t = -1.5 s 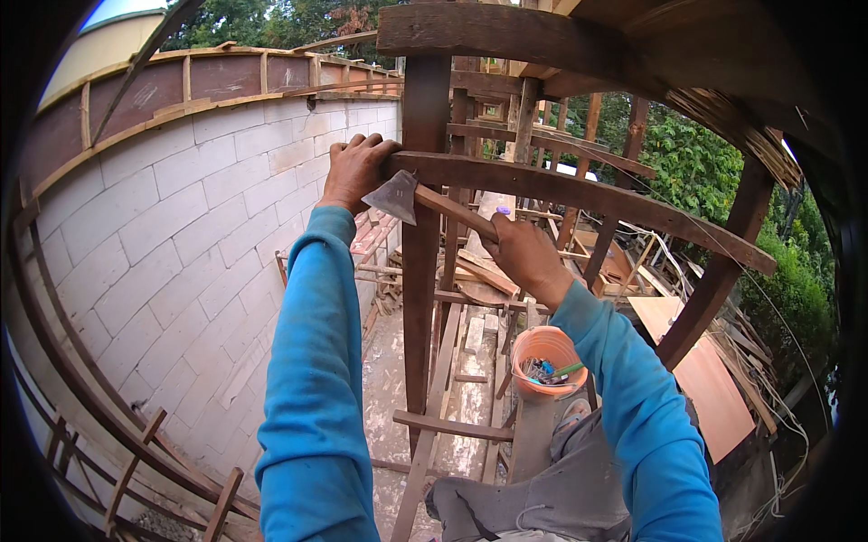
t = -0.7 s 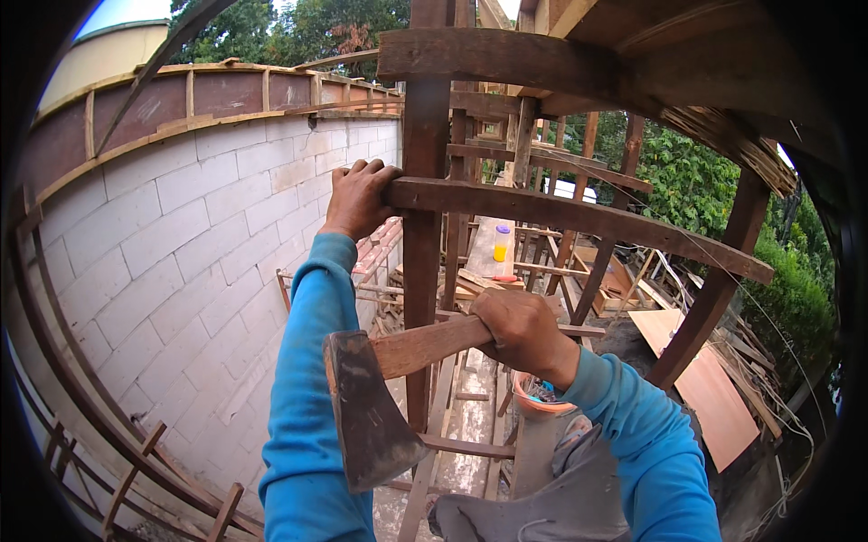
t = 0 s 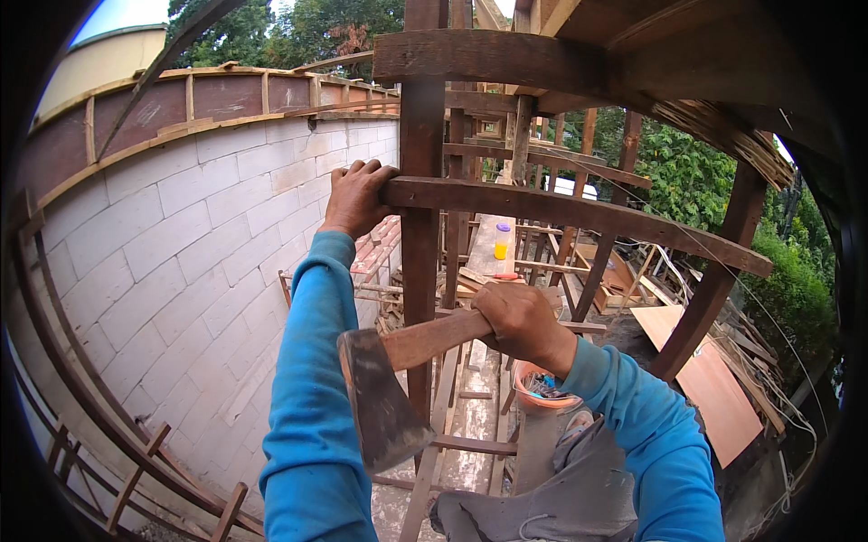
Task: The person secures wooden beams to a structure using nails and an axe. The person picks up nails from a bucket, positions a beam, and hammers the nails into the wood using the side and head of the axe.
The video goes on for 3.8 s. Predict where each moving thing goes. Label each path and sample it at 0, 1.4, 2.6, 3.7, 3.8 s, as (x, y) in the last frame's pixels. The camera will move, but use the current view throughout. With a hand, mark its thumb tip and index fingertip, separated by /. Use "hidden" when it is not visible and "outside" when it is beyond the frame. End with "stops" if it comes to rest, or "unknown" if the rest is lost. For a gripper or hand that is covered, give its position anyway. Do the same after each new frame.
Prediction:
axe with wooden handle: (411, 347) (430, 296) (356, 335) (447, 223) (454, 226)
left hand: (396, 208)/(396, 175) (397, 212)/(392, 170) (392, 220)/(387, 167) (391, 206)/(385, 160) (393, 203)/(388, 158)
right hand: (466, 319)/(484, 306) (474, 278)/(488, 273) (447, 309)/(451, 306) (491, 277)/(494, 272) (495, 279)/(498, 274)

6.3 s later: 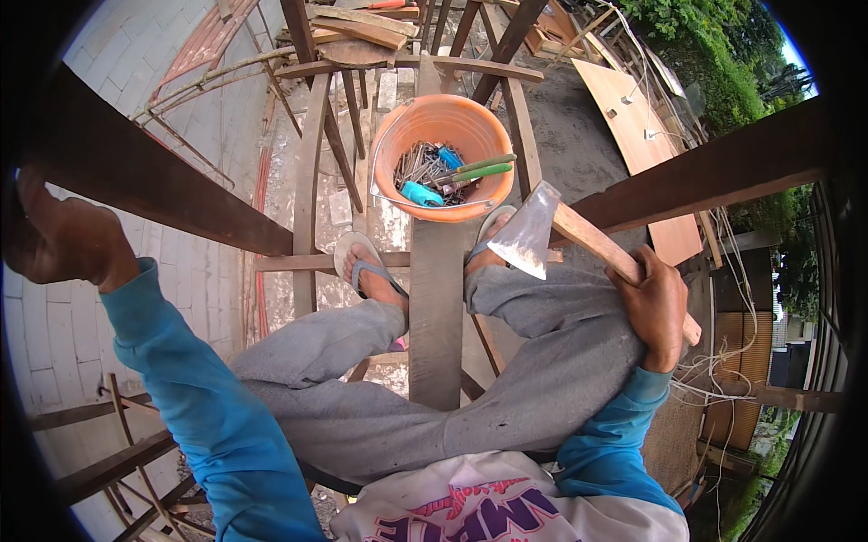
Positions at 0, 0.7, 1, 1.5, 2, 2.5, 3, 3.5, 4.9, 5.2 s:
axe with wooden handle: (578, 230) (567, 256) (566, 260) (568, 255) (561, 243) (570, 261) (567, 261) (622, 199) (828, 312) (818, 243)
right hand: (614, 272)/(632, 261) (617, 291)/(627, 275) (613, 293)/(623, 277) (610, 291)/(624, 276) (607, 281)/(623, 269) (615, 295)/(627, 279) (613, 294)/(625, 280) (626, 257)/(639, 262) (798, 320)/(785, 288) (788, 260)/(766, 249)

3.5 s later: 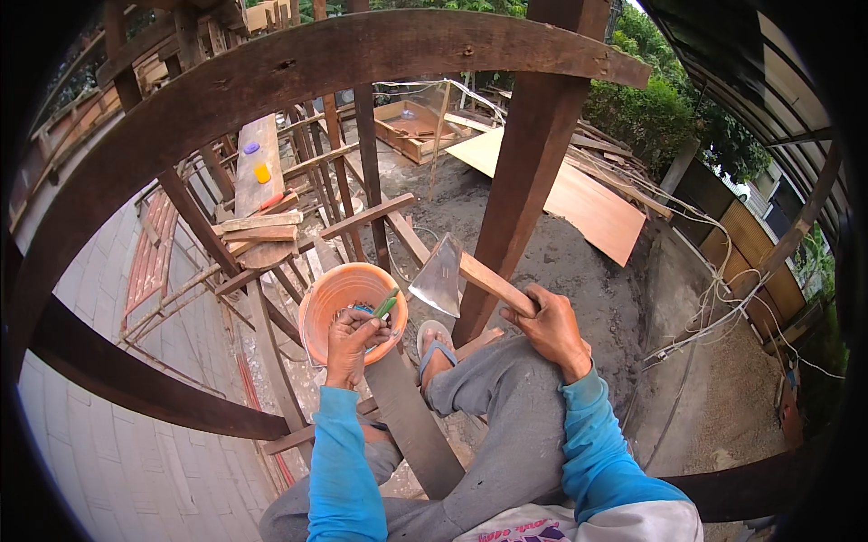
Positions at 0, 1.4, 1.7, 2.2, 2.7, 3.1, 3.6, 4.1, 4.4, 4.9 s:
axe with wooden handle: (477, 274) (698, 181) (642, 146) (748, 217) (771, 318) (790, 347) (763, 259) (668, 176) (750, 266) (633, 190)
metal nail: (372, 318) hidden hidden (671, 95) (671, 95) (671, 95) (671, 95) hidden hidden hidden
left hand: (374, 319)/(374, 311) (611, 62)/(610, 67) (616, 63)/(613, 68) (569, 53)/(591, 16) (484, 63)/(493, 19) (484, 59)/(488, 24) (512, 54)/(517, 21) (508, 61)/(517, 29) (505, 59)/(511, 27) (501, 64)/(510, 31)
right hand: (507, 312)/(524, 306) (662, 230)/(634, 220) (619, 197)/(602, 208) (696, 246)/(666, 248) (723, 265)/(691, 251) (745, 277)/(707, 268) (719, 261)/(692, 260) (657, 211)/(649, 243) (738, 260)/(710, 262) (669, 235)/(654, 258)

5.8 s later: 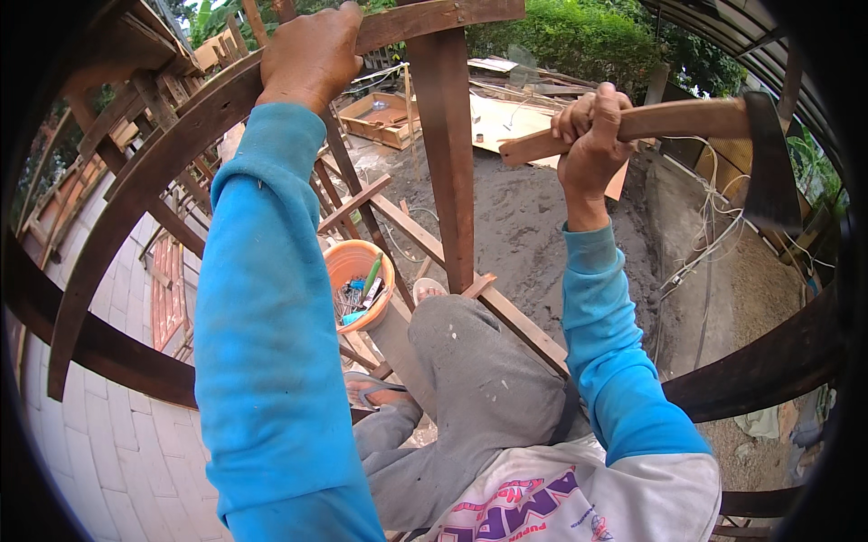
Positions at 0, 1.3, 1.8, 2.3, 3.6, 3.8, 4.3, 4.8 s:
axe with wooden handle: (682, 119) (439, 177) (438, 222) (462, 234) (419, 227) (376, 245) (220, 298) (93, 378)
metal nail: hidden hidden hidden hidden (87, 372) (60, 371) (66, 360) (67, 356)
left hand: (348, 47)/(343, 25) (84, 272)/(59, 261) (329, 295)/(329, 289) (356, 288)/(351, 288) (93, 383)/(84, 373) (61, 385)/(55, 375) (70, 370)/(62, 364) (79, 363)/(67, 359)
right hand: (573, 85)/(566, 120) (448, 201)/(461, 200) (456, 242)/(477, 237) (468, 250)/(478, 244) (438, 249)/(454, 240) (401, 276)/(416, 263) (259, 339)/(267, 321) (138, 372)/(131, 353)

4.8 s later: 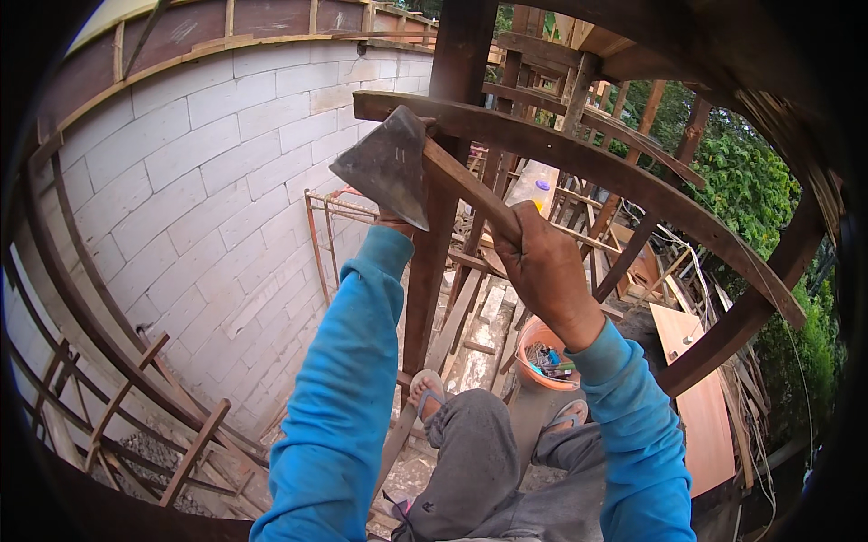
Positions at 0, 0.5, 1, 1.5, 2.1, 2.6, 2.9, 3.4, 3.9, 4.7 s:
axe with wooden handle: (450, 173) (440, 159) (404, 216) (451, 173) (304, 326) (446, 182) (458, 169) (232, 291) (467, 158) (402, 199)
left hand: (424, 140)/(422, 122) (417, 133)/(419, 122) (423, 132)/(422, 119) (388, 361)/(378, 354) (396, 477)/(389, 470) unknown
right hand: (500, 235)/(517, 224) (503, 234)/(518, 216) (493, 250)/(510, 236) (503, 243)/(518, 230) (454, 272)/(469, 262) (480, 259)/(490, 250) (484, 243)/(497, 237) (400, 264)/(422, 259) (462, 230)/(481, 233) (448, 267)/(459, 259)

